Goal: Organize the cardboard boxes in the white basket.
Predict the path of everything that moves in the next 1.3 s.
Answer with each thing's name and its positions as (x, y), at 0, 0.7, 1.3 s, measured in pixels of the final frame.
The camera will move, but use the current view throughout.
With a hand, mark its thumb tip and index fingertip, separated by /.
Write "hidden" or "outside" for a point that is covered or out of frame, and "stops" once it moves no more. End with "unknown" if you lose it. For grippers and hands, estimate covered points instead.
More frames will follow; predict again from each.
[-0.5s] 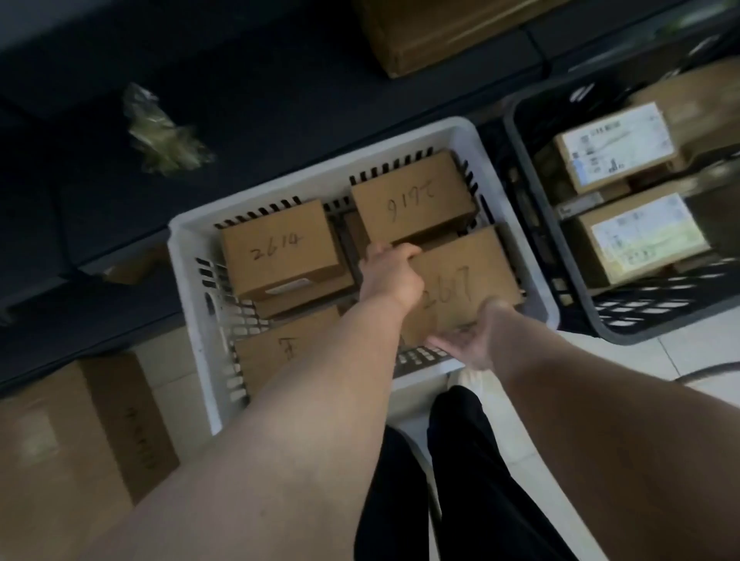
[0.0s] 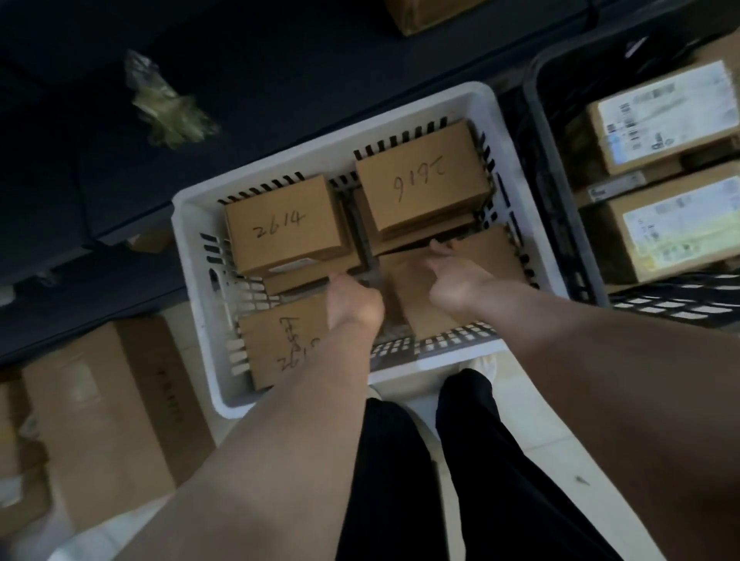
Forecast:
cardboard box marked 2618: (291, 339) (323, 326) (316, 324)
left hand: (361, 298)/(338, 278) (304, 337)/(267, 307) (395, 291)/(391, 270)
right hand: (439, 287)/(420, 261) (399, 298)/(398, 285) (424, 298)/(428, 284)

